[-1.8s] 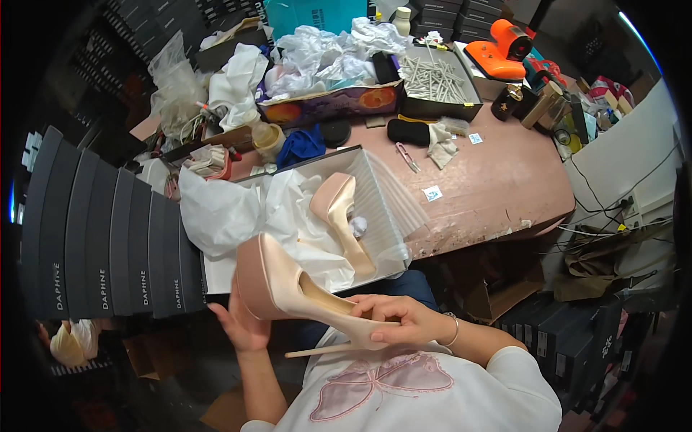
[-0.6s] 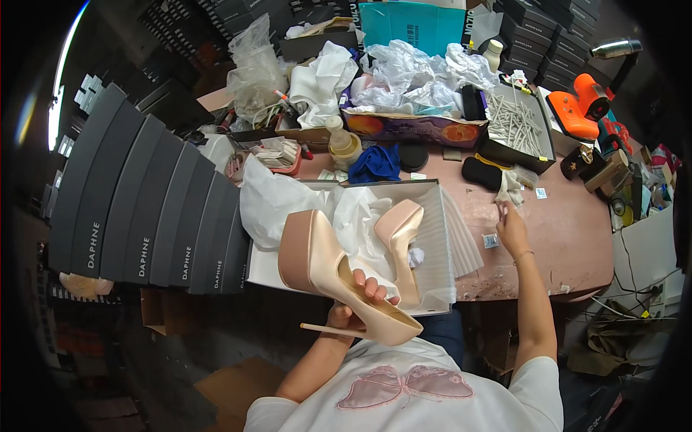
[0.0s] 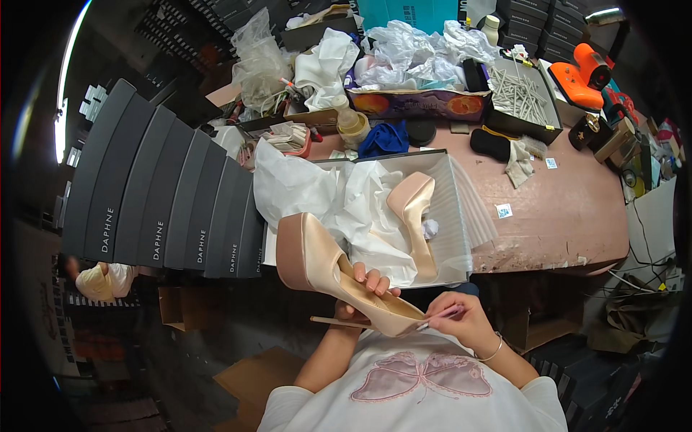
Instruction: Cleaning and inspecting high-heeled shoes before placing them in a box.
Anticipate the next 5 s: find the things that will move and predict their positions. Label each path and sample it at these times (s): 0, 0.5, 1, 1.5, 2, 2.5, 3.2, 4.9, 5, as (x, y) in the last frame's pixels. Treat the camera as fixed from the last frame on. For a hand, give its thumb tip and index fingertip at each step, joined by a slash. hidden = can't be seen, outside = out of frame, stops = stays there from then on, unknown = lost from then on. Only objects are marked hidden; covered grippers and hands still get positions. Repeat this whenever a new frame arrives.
champagne satin platform stiletto: (342, 281) (346, 283) (349, 278) (369, 302) (369, 314) (382, 330) (392, 333) stops
small pink thread snips: (438, 316) (436, 313) (432, 307) (429, 275) (426, 305) (446, 305) (454, 333) (469, 324) (465, 328)
left hand: (352, 315)/(359, 278) (356, 316)/(364, 283) (363, 303)/(369, 273) (380, 300)/(389, 279) (347, 274)/(362, 267) (409, 346)/(414, 338) (420, 347)/(420, 340) (420, 346)/(412, 343) (421, 343)/(412, 342)
right hand: (430, 324)/(432, 316) (433, 319)/(435, 313) (443, 299)/(440, 300) (447, 264)/(443, 271) (436, 288)/(434, 291) (457, 296)/(454, 298) (449, 347)/(454, 322) (445, 346)/(448, 326) (444, 353)/(445, 334)

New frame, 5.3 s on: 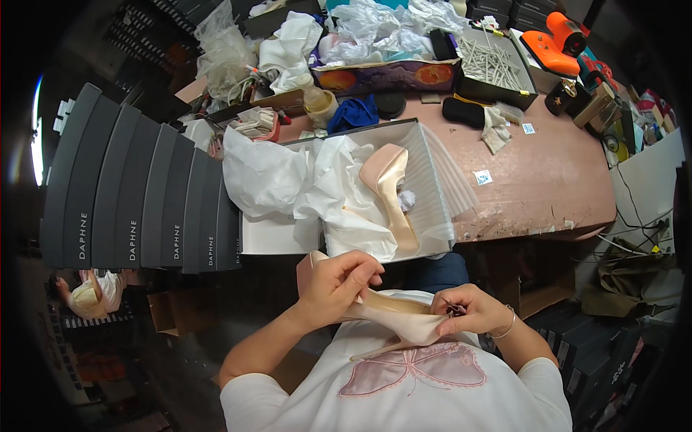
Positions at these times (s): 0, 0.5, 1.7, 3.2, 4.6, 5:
champagne satin platform stiletto: (373, 309) (360, 315) (363, 311) (365, 220) (310, 257) (322, 248)
small pink thread snips: (454, 309) (433, 328) (422, 321) hidden hidden hidden
left hand: (379, 276)/(382, 274) (385, 336)/(386, 323) (389, 337)/(391, 325) (322, 198)/(374, 189) (273, 241)/(319, 223) (283, 230)/(332, 217)
right hand: (438, 338)/(440, 323) (433, 341)/(426, 313) (426, 335)/(422, 317) (424, 253)/(429, 232) (377, 156)/(379, 150) (377, 176)/(369, 167)

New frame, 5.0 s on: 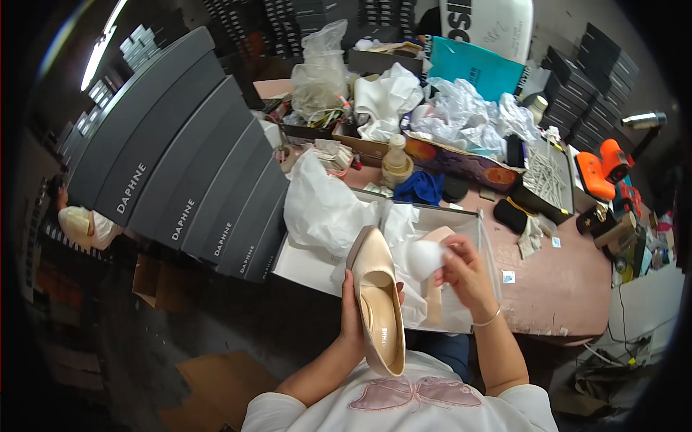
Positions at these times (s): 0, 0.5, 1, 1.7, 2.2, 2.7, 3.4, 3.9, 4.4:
champagne satin platform stiletto: (377, 301) (414, 326) (430, 327) (421, 318) (430, 333) (431, 333) (444, 333) (414, 249) (414, 249)
champagne satin platform stiletto: (435, 283) (435, 283) (435, 283) (435, 283) (435, 283) (435, 283) (435, 283) (443, 255) (433, 299)
white foam toe pad: (425, 259) (401, 296) (405, 297) (392, 288) hidden hidden hidden hidden hidden
crumpled paper ball: (449, 279) (449, 279) (449, 279) (427, 296) (407, 310) (409, 302) hidden hidden hidden
left hand: (344, 273)/(391, 276) (369, 280)/(401, 276) (380, 289)/(398, 277) (360, 281)/(404, 288) (378, 285)/(409, 283) (382, 290)/(410, 289) (373, 291)/(410, 290) (397, 262)/(393, 246) (398, 264)/(429, 263)
right hand: (441, 255)/(436, 245) (421, 306)/(412, 290) (408, 283)/(413, 240) (446, 278)/(448, 272) (416, 322)/(416, 307) (411, 316)/(417, 310) (403, 308)/(416, 256) (430, 286)/(442, 254) (433, 288)/(438, 279)

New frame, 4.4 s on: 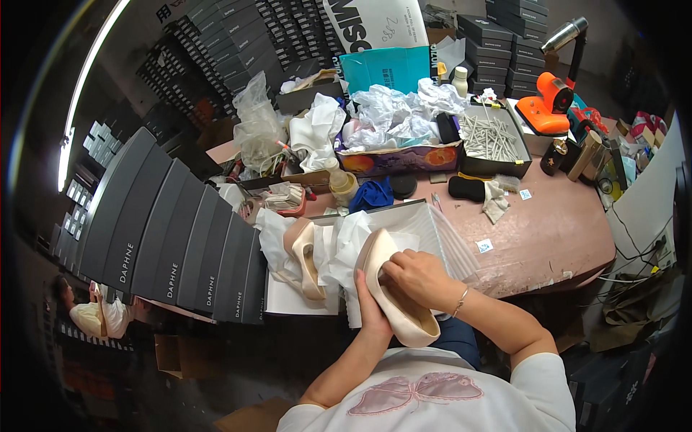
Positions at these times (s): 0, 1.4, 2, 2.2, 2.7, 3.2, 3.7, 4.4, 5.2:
champagne satin platform stiletto: (394, 292) (353, 282) (363, 292) (352, 281) (411, 299) (382, 316) (395, 349) (392, 352) (367, 305)
left hand: (355, 271)/(388, 261) (323, 283)/(351, 270) (321, 281)/(337, 267) (306, 275)/(323, 259) (384, 345)/(350, 282) (352, 320)/(333, 285) (357, 306)/(362, 307) (357, 312)/(361, 311) (329, 299)/(367, 289)
right hand: (394, 282)/(394, 272) (370, 312)/(368, 283) (351, 321)/(354, 292) (361, 329)/(352, 291) (407, 308)/(385, 269) (386, 377)/(364, 333) (383, 338)/(381, 326) (377, 352)/(363, 329) (402, 263)/(399, 241)

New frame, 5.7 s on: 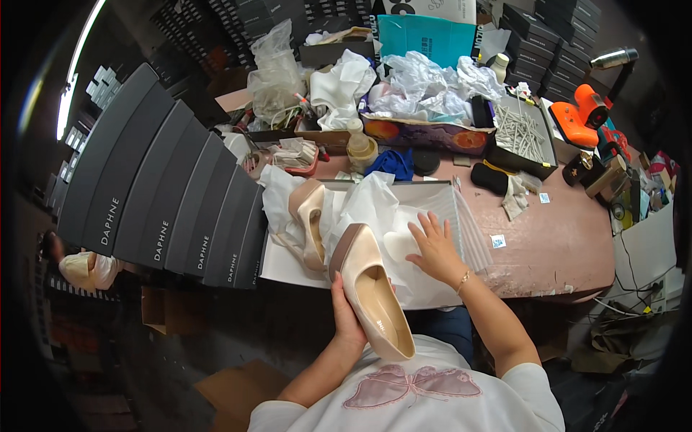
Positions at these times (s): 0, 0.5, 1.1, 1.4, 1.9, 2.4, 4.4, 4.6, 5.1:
champagne satin platform stiletto: (370, 292) (373, 292) (375, 296) (381, 301) (372, 304) (391, 317) (374, 272) (387, 271) (399, 245)
white foam toe pad: (398, 244) (390, 253) (386, 305) (392, 300) (374, 292) hidden hidden hidden hidden
left hand: (333, 274)/(376, 270) (335, 274)/(377, 270) (347, 278)/(377, 270) (351, 286)/(379, 277) (337, 284)/(376, 280) (364, 294)/(387, 286) (325, 260)/(398, 252) (344, 249)/(406, 245) (372, 236)/(398, 234)
right hand: (406, 257)/(411, 233) (398, 265)/(400, 246) (405, 321)/(392, 299) (393, 321)/(385, 305) (428, 272)/(426, 260) (378, 285)/(365, 266) (437, 288)/(437, 248) (417, 299)/(411, 283) (415, 287)/(396, 270)

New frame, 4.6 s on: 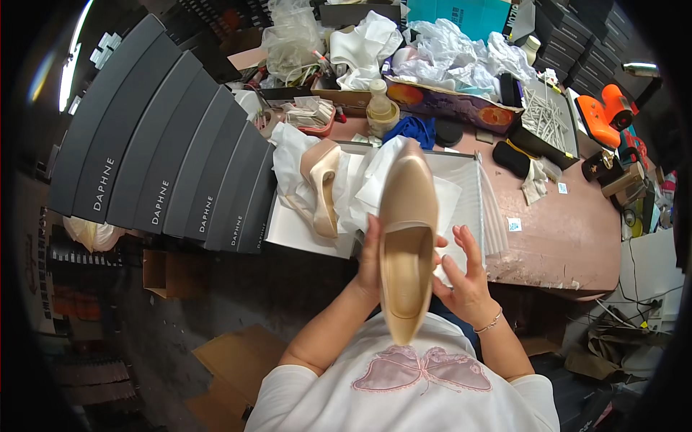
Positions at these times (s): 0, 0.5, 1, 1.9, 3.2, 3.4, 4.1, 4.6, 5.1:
champagne satin platform stiletto: (322, 187) (322, 187) (322, 187) (325, 205) (376, 258) (380, 261) (444, 249) (423, 269) (423, 275)
champagne satin platform stiletto: (408, 243) (417, 215) (433, 232) (400, 244) (430, 255) (447, 251) (529, 231) stops
left hand: (364, 215)/(431, 217) (396, 203)/(421, 204) (413, 211)/(439, 222) (280, 209)/(312, 186) (375, 258)/(377, 232) (360, 227)/(380, 220) (434, 271)/(420, 254) (360, 265)/(360, 231) (367, 259)/(371, 240)
right hand: (435, 276)/(433, 259) (434, 263)/(418, 243) (456, 248)/(452, 244) (421, 254)/(418, 234) (437, 263)/(425, 222) (461, 244)/(450, 209) (481, 249)/(484, 198) (499, 252)/(478, 233) (497, 262)/(467, 250)

